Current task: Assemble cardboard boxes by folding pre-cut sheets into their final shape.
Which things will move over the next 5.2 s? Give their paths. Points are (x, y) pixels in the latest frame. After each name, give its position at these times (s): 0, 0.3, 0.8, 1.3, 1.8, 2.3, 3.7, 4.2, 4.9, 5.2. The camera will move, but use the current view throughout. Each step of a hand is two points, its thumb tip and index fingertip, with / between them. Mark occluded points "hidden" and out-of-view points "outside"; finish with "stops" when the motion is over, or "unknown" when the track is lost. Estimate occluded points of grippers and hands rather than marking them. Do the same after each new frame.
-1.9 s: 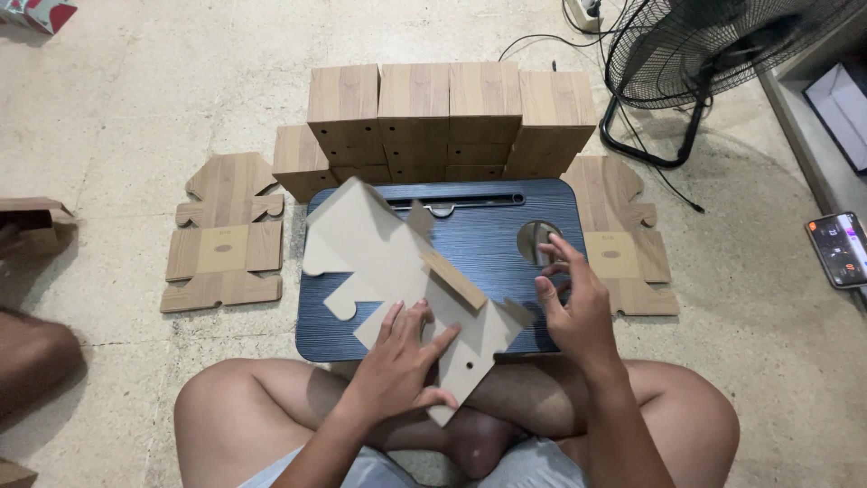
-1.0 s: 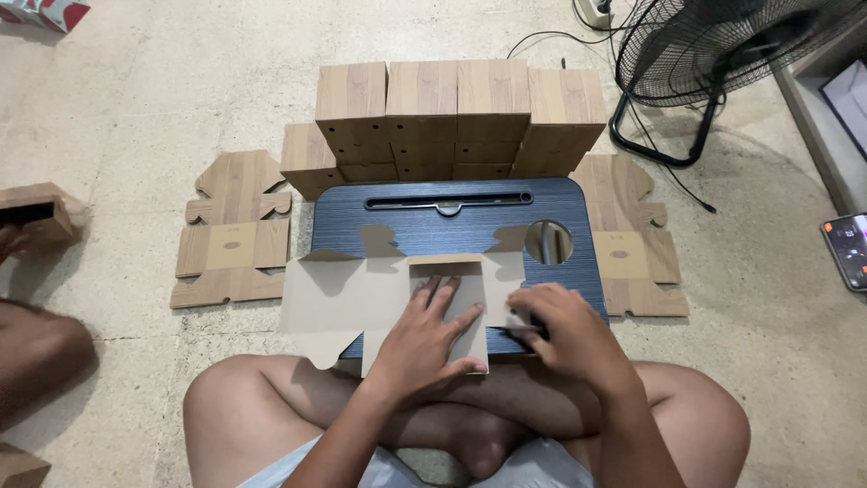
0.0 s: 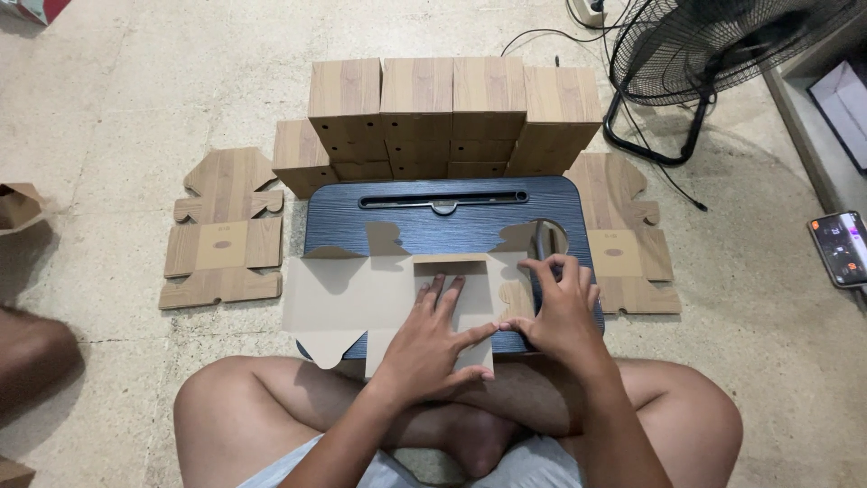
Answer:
pre-cut cardboard box sheet: (408, 291) (408, 291) (431, 294) (434, 293) (433, 292) (433, 291) (434, 290) (431, 291) (474, 292) (473, 292)
left hand: (495, 375)/(498, 326) (492, 372)/(496, 327) (435, 334)/(433, 296) (444, 322)/(429, 285) (440, 321)/(422, 273) (448, 326)/(426, 270) (447, 317)/(428, 276) (379, 317)/(394, 294) (426, 326)/(434, 299) (426, 329)/(435, 300)
right hand: (501, 328)/(526, 265) (522, 322)/(545, 281) (528, 368)/(494, 310) (485, 324)/(507, 294) (496, 324)/(518, 272) (482, 320)/(514, 266) (478, 319)/(508, 276) (492, 359)/(506, 345) (466, 359)/(462, 311) (463, 339)/(455, 320)

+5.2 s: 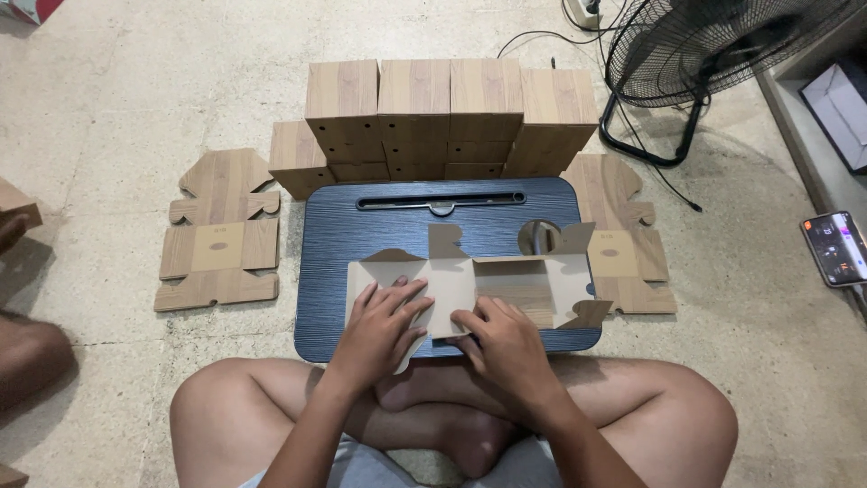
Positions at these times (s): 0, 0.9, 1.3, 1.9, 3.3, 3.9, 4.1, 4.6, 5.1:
left hand: (425, 329)/(434, 299) (426, 330)/(433, 300) (433, 327)/(440, 297) (434, 318)/(442, 294) (448, 324)/(435, 277) (447, 323)/(434, 275) (446, 324)/(433, 276) (445, 324)/(434, 275) (386, 316)/(396, 295)
right hand: (462, 339)/(453, 320) (567, 299)/(588, 297) (515, 335)/(531, 317) (465, 337)/(471, 309) (465, 328)/(482, 292) (469, 328)/(481, 295) (465, 328)/(480, 295) (464, 325)/(479, 296) (482, 324)/(486, 310)

